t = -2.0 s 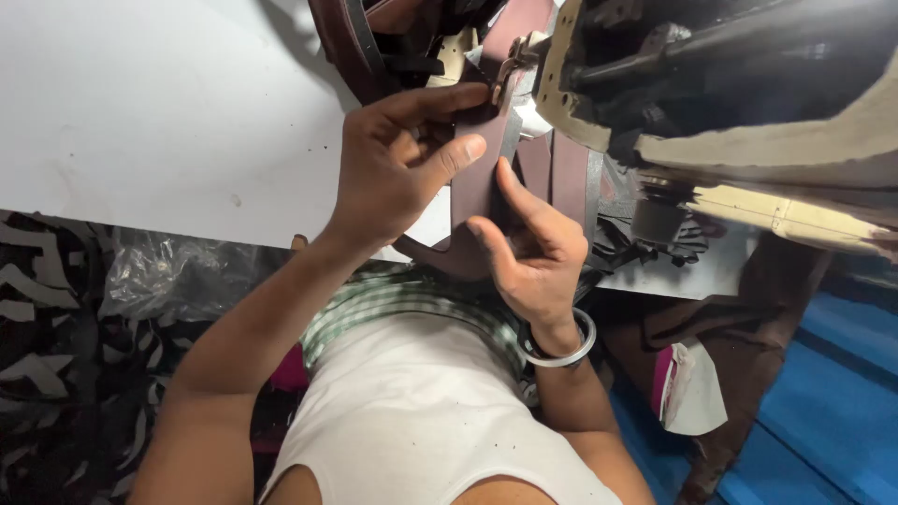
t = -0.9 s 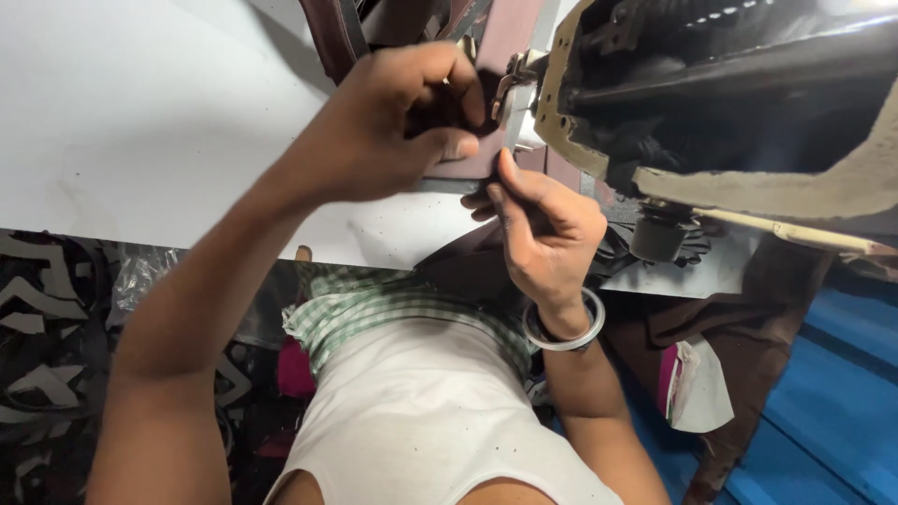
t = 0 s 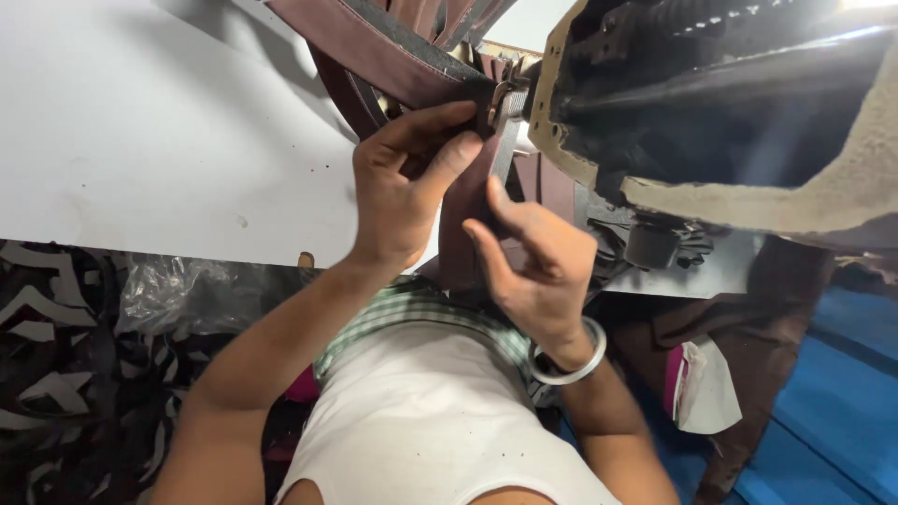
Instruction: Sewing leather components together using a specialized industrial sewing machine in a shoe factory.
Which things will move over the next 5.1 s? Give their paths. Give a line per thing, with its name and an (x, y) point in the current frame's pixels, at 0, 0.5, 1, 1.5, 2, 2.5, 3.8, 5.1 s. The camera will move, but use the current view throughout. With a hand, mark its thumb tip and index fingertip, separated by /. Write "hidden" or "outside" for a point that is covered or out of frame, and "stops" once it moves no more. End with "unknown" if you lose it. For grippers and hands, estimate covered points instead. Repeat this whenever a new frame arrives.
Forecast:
maroon L-shaped leather piece: (471, 119) (483, 76) (490, 40) (492, 22) hidden hidden hidden hidden
maroon L-shaped leather piece: hidden (549, 191) (498, 257) (470, 248) (464, 223) (468, 140) (483, 58) (502, 22)
maroon L-shaped leather piece: hidden hidden hidden hidden hidden hidden (550, 195) (463, 246)
left hand: (470, 147)/(465, 111) (461, 245)/(446, 173) (463, 159)/(456, 81) (471, 124)/(458, 48) (458, 203)/(449, 193) (469, 124)/(472, 97) (454, 219)/(444, 152) (463, 188)/(471, 136)
right hand: (471, 226)/(491, 184) (526, 178)/(566, 156) (499, 273)/(533, 228) (472, 221)/(499, 177) (474, 242)/(480, 222) (497, 178)/(493, 152) (535, 176)/(566, 147) (464, 276)/(480, 246)

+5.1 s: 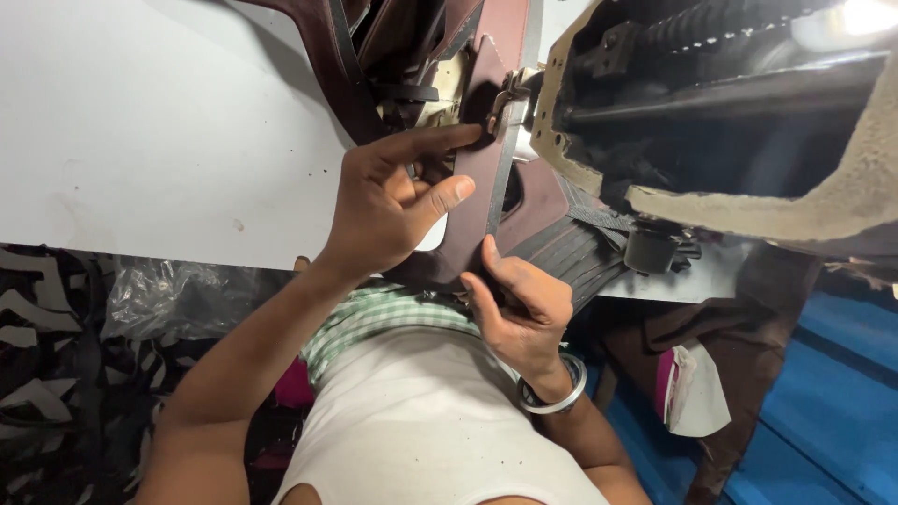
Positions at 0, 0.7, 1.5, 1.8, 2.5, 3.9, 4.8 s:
maroon L-shaped leather piece: (463, 245) (475, 170) (470, 104) (479, 84) (505, 39) hidden hidden
maroon L-shaped leather piece: hidden hidden hidden hidden (527, 243) (473, 197) (474, 108)
left hand: (464, 188)/(472, 136) (467, 157)/(460, 132) (473, 141)/(467, 108) (468, 217)/(452, 141) (475, 151)/(469, 64) (460, 193)/(459, 174) (466, 134)/(462, 105)
right hand: (464, 276)/(480, 246) (491, 198)/(491, 174) (470, 222)/(502, 167) (472, 259)/(487, 235) (530, 200)/(554, 179) (488, 220)/(487, 193) (468, 209)/(495, 150)

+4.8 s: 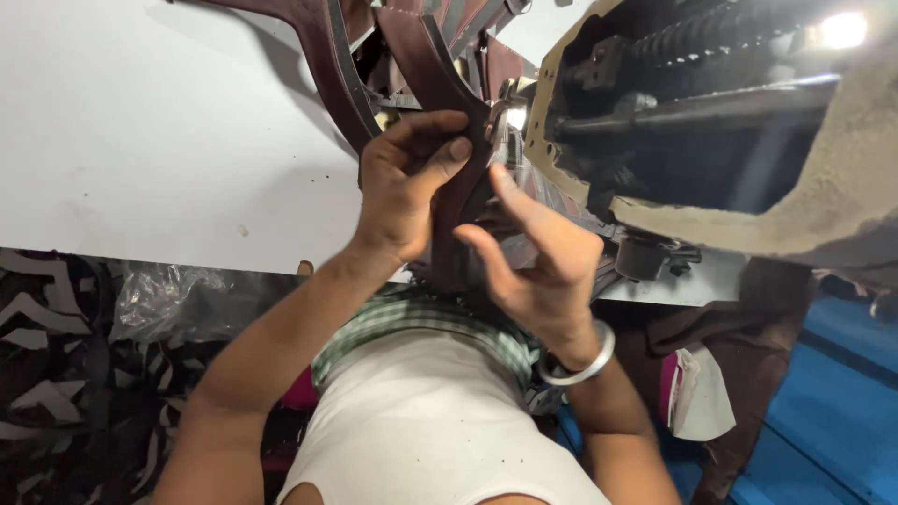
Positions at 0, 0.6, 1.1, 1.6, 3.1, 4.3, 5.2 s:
maroon L-shaped leather piece: (470, 126) (478, 85) (499, 59) (502, 46) hidden hidden hidden
maroon L-shaped leather piece: hidden hidden hidden (475, 279) (469, 140) (485, 58) (485, 42)
left hand: (463, 150)/(459, 121) (457, 270)/(442, 202) (463, 194)/(453, 123) (456, 159)/(452, 98) (468, 133)/(476, 108) (454, 214)/(446, 148) (464, 175)/(447, 108)
right hand: (465, 223)/(489, 167) (499, 189)/(530, 158) (515, 187)/(539, 166) (476, 268)/(504, 231) (535, 210)/(507, 155) (540, 197)/(556, 177) (454, 275)/(480, 229)

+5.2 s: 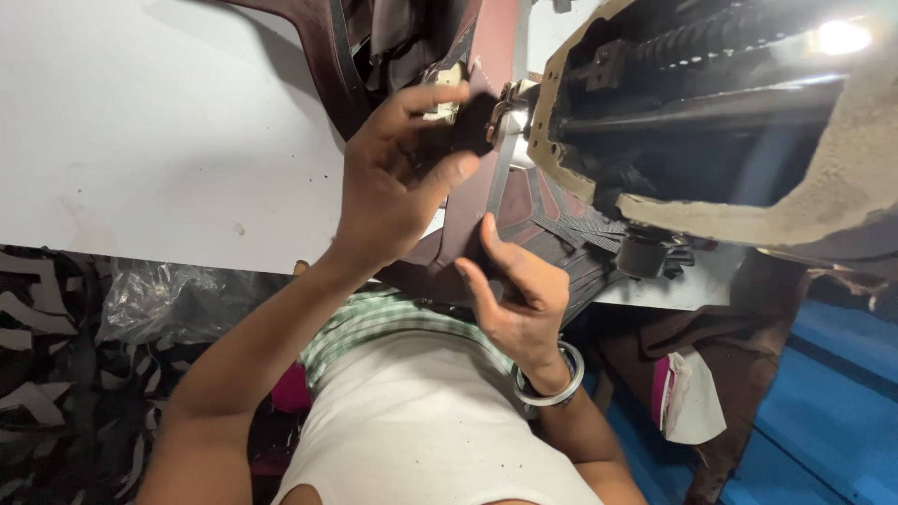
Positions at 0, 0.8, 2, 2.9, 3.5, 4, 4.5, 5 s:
maroon L-shaped leather piece: (460, 245) (477, 162) (489, 73) (509, 40) hidden hidden hidden hidden
maroon L-shaped leather piece: hidden hidden hidden (470, 270) (464, 237) (474, 147) (484, 112) (492, 77)
left hand: (473, 162)/(458, 94) (471, 149)/(475, 130) (455, 253)/(445, 183) (468, 160)/(461, 87) (459, 224)/(449, 203) (477, 135)/(484, 107) (471, 154)/(460, 122) (460, 256)/(448, 186)
right hand: (458, 264)/(486, 217) (500, 200)/(500, 174) (482, 180)/(502, 154) (473, 249)/(499, 204) (473, 259)/(478, 240) (515, 196)/(501, 170) (472, 231)/(504, 171) (502, 187)/(528, 152)

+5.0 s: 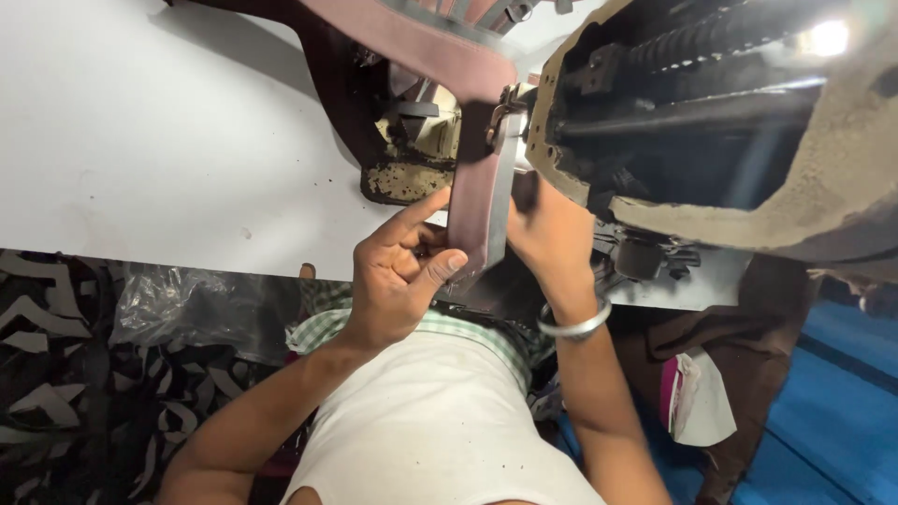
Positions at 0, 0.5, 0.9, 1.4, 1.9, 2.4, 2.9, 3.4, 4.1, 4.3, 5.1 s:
maroon L-shaped leather piece: (484, 81) (497, 49) (498, 44) (498, 44) hidden hidden hidden hidden hidden hidden hidden
maroon L-shaped leather piece: hidden (538, 264) (479, 256) (463, 271) (469, 233) (472, 147) (470, 128) (476, 72) (493, 59) (493, 59) hidden
maroon L-shaped leather piece: hidden hidden hidden hidden hidden hidden hidden hidden (551, 251) (491, 268) (459, 247)
left hand: (459, 258)/(446, 189) (461, 181)/(456, 104) (467, 222)/(444, 177) (471, 182)/(467, 136) (456, 222)/(457, 200) (475, 124)/(478, 105) (466, 166)/(460, 137) (458, 253)/(442, 187) (453, 221)/(437, 198) (476, 260)/(459, 240) (455, 228)/(454, 225)
right hand: (501, 189)/(527, 153) (546, 238)/(588, 186) (450, 276)/(496, 226) (466, 279)/(491, 234) (484, 254)/(483, 237) (516, 193)/(499, 164) (461, 227)/(492, 181) (507, 186)/(531, 149) (529, 245)/(575, 225) (460, 302)/(515, 244) (471, 266)/(476, 243)

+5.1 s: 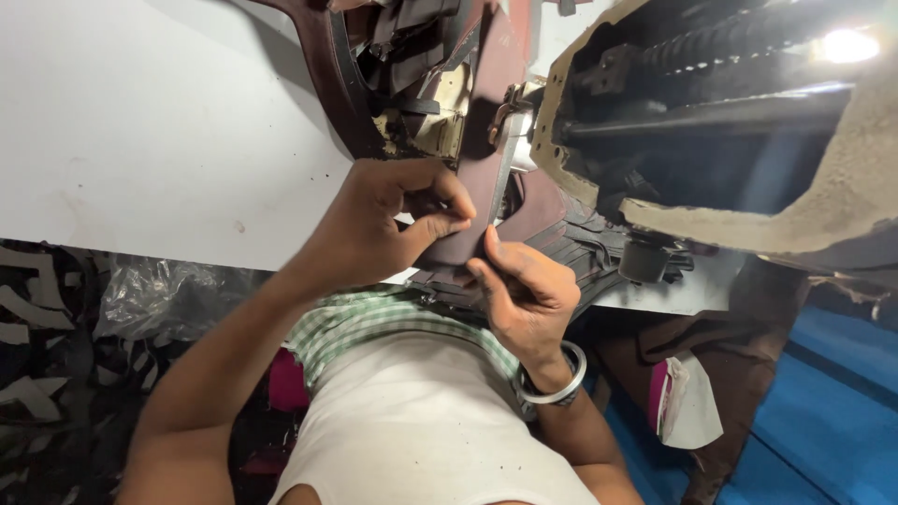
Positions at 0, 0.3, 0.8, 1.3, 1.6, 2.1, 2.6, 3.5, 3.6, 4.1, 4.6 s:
maroon L-shaped leather piece: (463, 241) (476, 196) (480, 129) (478, 120) (494, 79) (509, 44) (510, 41) hidden hidden hidden hidden
maroon L-shaped leather piece: hidden hidden hidden hidden hidden (540, 267) (482, 269) (478, 201) (483, 182) (489, 129) (480, 147)
left hand: (460, 222)/(459, 218) (466, 187)/(464, 166) (475, 120)/(485, 92) (471, 200)/(447, 146) (465, 252)/(450, 182) (470, 180)/(468, 106) (478, 161)/(468, 95) (468, 189)/(470, 163) (473, 169)/(474, 137) (482, 131)/(486, 106) (470, 224)/(440, 140)
right hand: (474, 261)/(480, 238) (493, 218)/(492, 198) (545, 200)/(516, 141) (462, 255)/(484, 225) (512, 186)/(529, 167) (558, 233)/(576, 217) (473, 243)/(509, 184) (494, 223)/(493, 201) (502, 214)/(499, 190) (549, 196)/(528, 142) (470, 261)/(492, 239)

